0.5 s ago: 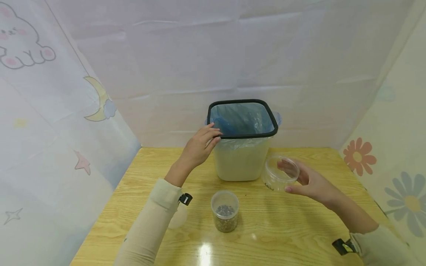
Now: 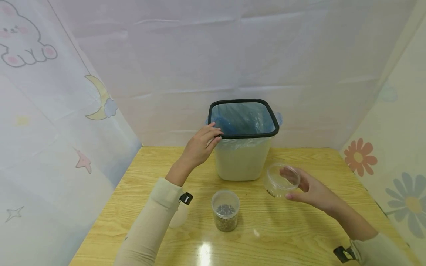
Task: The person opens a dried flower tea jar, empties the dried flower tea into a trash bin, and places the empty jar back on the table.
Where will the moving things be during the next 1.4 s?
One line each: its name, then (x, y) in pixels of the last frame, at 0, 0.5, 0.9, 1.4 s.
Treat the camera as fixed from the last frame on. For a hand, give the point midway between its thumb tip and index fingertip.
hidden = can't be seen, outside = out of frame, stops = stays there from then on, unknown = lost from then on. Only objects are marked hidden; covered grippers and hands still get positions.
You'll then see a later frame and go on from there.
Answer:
empty clear plastic jar: (280, 181) (276, 190) (274, 195) hidden
right hand: (290, 181) (285, 190) (283, 196) unknown

